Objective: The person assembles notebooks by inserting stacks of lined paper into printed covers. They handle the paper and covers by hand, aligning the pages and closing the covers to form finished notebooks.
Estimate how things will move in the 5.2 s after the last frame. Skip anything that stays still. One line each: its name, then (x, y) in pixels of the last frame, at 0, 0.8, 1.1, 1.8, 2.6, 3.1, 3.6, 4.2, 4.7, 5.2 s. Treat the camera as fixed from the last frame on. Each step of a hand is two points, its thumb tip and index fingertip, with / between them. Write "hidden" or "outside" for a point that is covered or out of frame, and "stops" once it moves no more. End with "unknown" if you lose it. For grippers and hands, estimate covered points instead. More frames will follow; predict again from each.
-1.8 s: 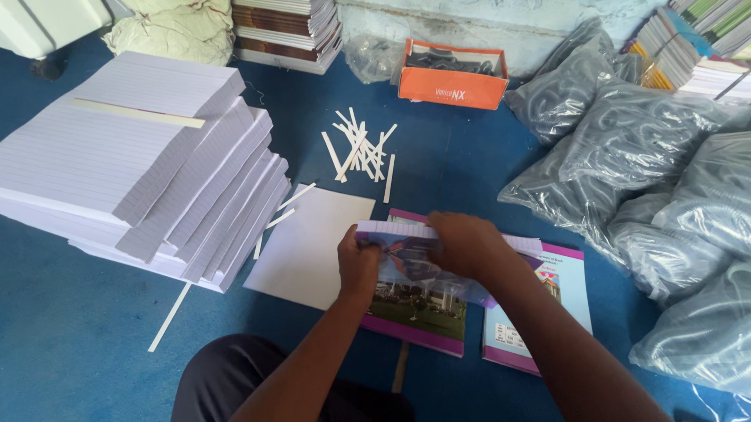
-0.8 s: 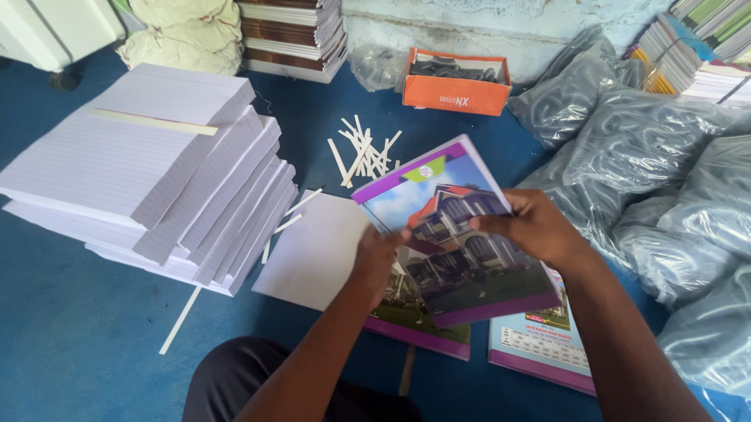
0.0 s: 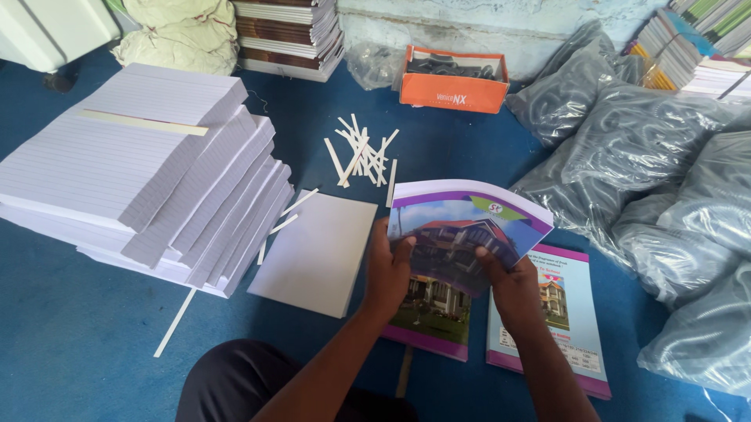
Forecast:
assembled notebook with house cover: (460, 238) (457, 242) (457, 240) (452, 238) (449, 237) (450, 237) (448, 202) (449, 172) (452, 154) (450, 144)
left hand: (409, 235)/(401, 222) (414, 247)/(400, 224) (415, 241)/(403, 226) (410, 243)/(398, 227) (405, 247)/(387, 218) (406, 244)/(395, 227) (414, 200)/(407, 195) (421, 171)/(415, 170) (427, 150)/(420, 150) (428, 142)/(419, 143)
right hand: (480, 251)/(476, 244) (472, 258)/(485, 245) (471, 253)/(484, 237) (466, 255)/(482, 237) (475, 264)/(476, 248) (483, 271)/(481, 256) (490, 230)/(483, 226) (487, 190)/(485, 191) (484, 167)/(483, 171) (480, 156)/(479, 161)

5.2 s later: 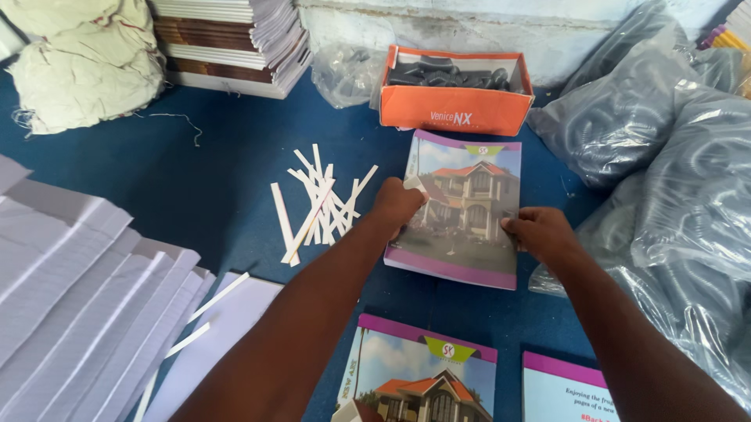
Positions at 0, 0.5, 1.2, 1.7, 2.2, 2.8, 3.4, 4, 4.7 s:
assembled notebook with house cover: (458, 206) (454, 214) (456, 221) (455, 221) (452, 222) (454, 230) stops
left hand: (424, 197)/(413, 195) (419, 200)/(405, 190) (421, 211)/(416, 194) (417, 214)/(403, 194) (418, 293)/(410, 262) outside outside outside outside
right hand: (504, 221)/(503, 223) (499, 225)/(505, 231) (490, 227)/(495, 226) (496, 224)/(499, 228) (479, 282)/(486, 282) outside outside outside outside

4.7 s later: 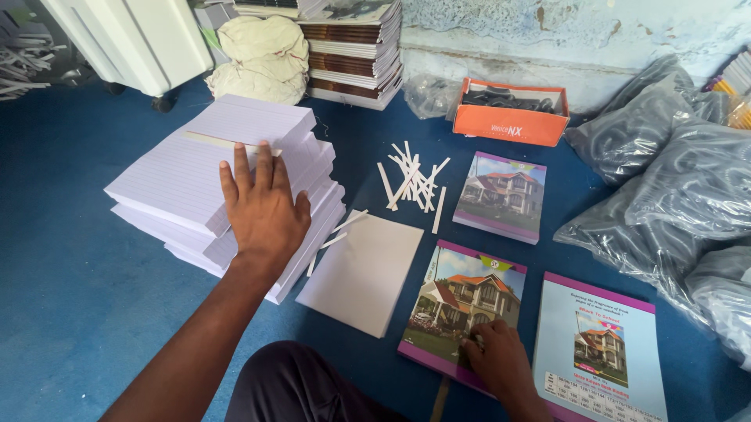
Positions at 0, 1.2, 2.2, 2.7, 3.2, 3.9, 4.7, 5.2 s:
white paper strip: (231, 143) (413, 280) (424, 210) stops
left hand: (302, 195)/(274, 158) (359, 256)/(373, 245) (360, 251)/(369, 244) (368, 255)/(376, 249) (322, 196)/(321, 179) (254, 185)/(232, 164) (248, 178)/(234, 156) (245, 178)/(226, 160)
right hand: (464, 342)/(473, 335) (447, 298)/(443, 289) (440, 215)/(445, 205) (438, 250)/(439, 240) (434, 285)/(436, 273) (415, 281)/(419, 267) (383, 248)/(385, 234) (286, 141)/(288, 153)

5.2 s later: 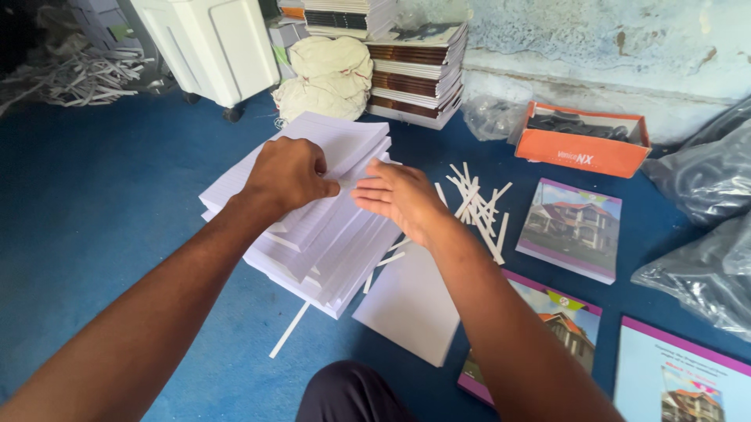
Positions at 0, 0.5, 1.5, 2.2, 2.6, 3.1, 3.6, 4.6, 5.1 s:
bundle of lined paper: (296, 171) (296, 168) (306, 153) (455, 184) (538, 291) (536, 350) (526, 357) (521, 315) (521, 312)
front cover with house picture: (537, 340) (537, 340) (537, 340) (537, 340) (537, 340) (537, 340) (537, 340) (537, 340) (601, 363)
left hand: (333, 194)/(315, 174) (327, 190)/(314, 175) (268, 144)/(242, 139) (394, 195)/(395, 186) (496, 298)/(480, 275) (504, 348)/(490, 333) (499, 354)/(486, 343) (490, 329)/(477, 304) (491, 327)/(479, 303)
right hand: (376, 160)/(370, 170) (347, 140)/(344, 162) (342, 156)/(343, 148) (520, 207)/(512, 184) (606, 320)/(592, 295) (595, 376)/(605, 362) (580, 379)/(583, 371) (605, 368)/(595, 372) (574, 397)/(610, 399)

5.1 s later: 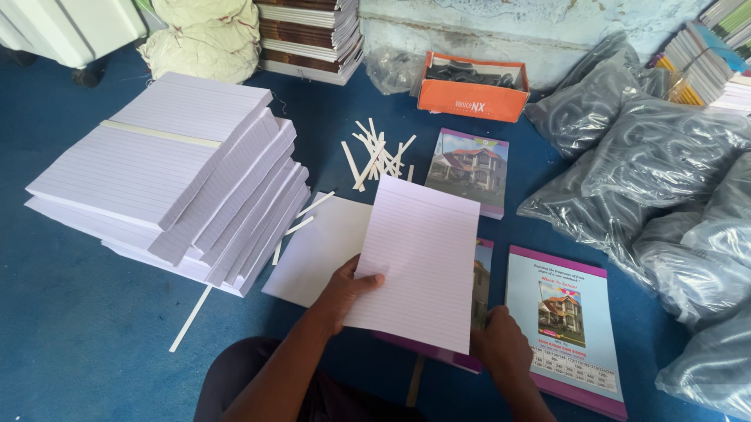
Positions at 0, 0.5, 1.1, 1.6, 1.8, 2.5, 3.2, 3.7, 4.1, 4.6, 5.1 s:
bundle of lined paper: (417, 260) (425, 267) (434, 279) (418, 290) (404, 290) (419, 344) (420, 352) stops
front cover with house picture: (480, 293) (499, 282) (575, 257) (496, 270) (470, 280) (437, 289) stops
left hand: (385, 279)/(377, 258) (393, 284)/(386, 260) (405, 293)/(396, 272) (404, 297)/(392, 279) (404, 296)/(392, 281) (384, 273)/(385, 278) (384, 273)/(384, 277) (384, 274)/(383, 277) (384, 274)/(385, 279) (403, 282)/(390, 272) (402, 274)/(410, 285)
right hand: (463, 326)/(492, 322) (516, 301)/(520, 297) (624, 294)/(634, 289) (539, 297)/(554, 279) (512, 305)/(528, 288) (473, 313)/(494, 299) (467, 315)/(488, 300) (465, 317)/(484, 302) (462, 317)/(483, 311) (461, 317)/(479, 300) (461, 319)/(477, 302)

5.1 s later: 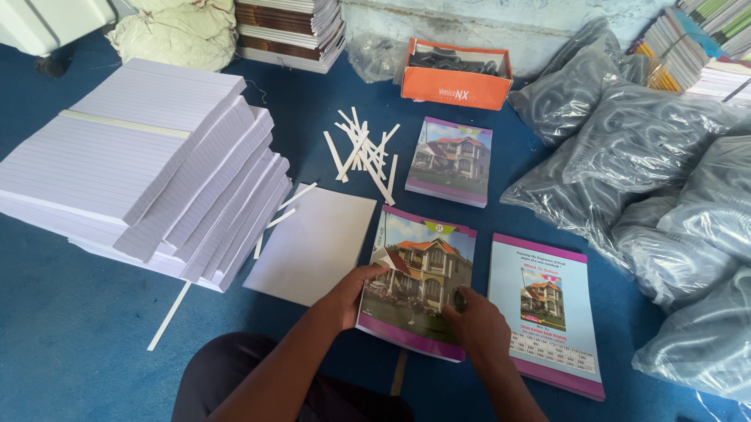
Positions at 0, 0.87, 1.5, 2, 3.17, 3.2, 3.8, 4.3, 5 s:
bundle of lined paper: (407, 343) (406, 344) (405, 343) (404, 340) (402, 324) (404, 326) (411, 351) stops
front cover with house picture: (418, 278) (418, 275) (418, 272) (416, 269) (407, 250) (408, 253) (422, 276) stops
light blue printed back cover: (542, 309) (542, 309) (541, 310) (545, 259) (454, 294) (454, 296) (480, 293) (478, 284) hidden
left hand: (386, 265)/(394, 276) (391, 287)/(382, 264) (392, 286)/(385, 262) (389, 281)/(382, 260) (378, 269)/(375, 253) (380, 271)/(375, 255) (397, 290)/(389, 269) stops
right hand: (445, 309)/(461, 291) (481, 296)/(507, 283) (498, 311)/(512, 311) (559, 280)/(558, 275) (480, 298)/(479, 290) (479, 298)/(479, 290) (481, 301)/(476, 290) (476, 296)/(464, 307) (462, 301)/(457, 302)

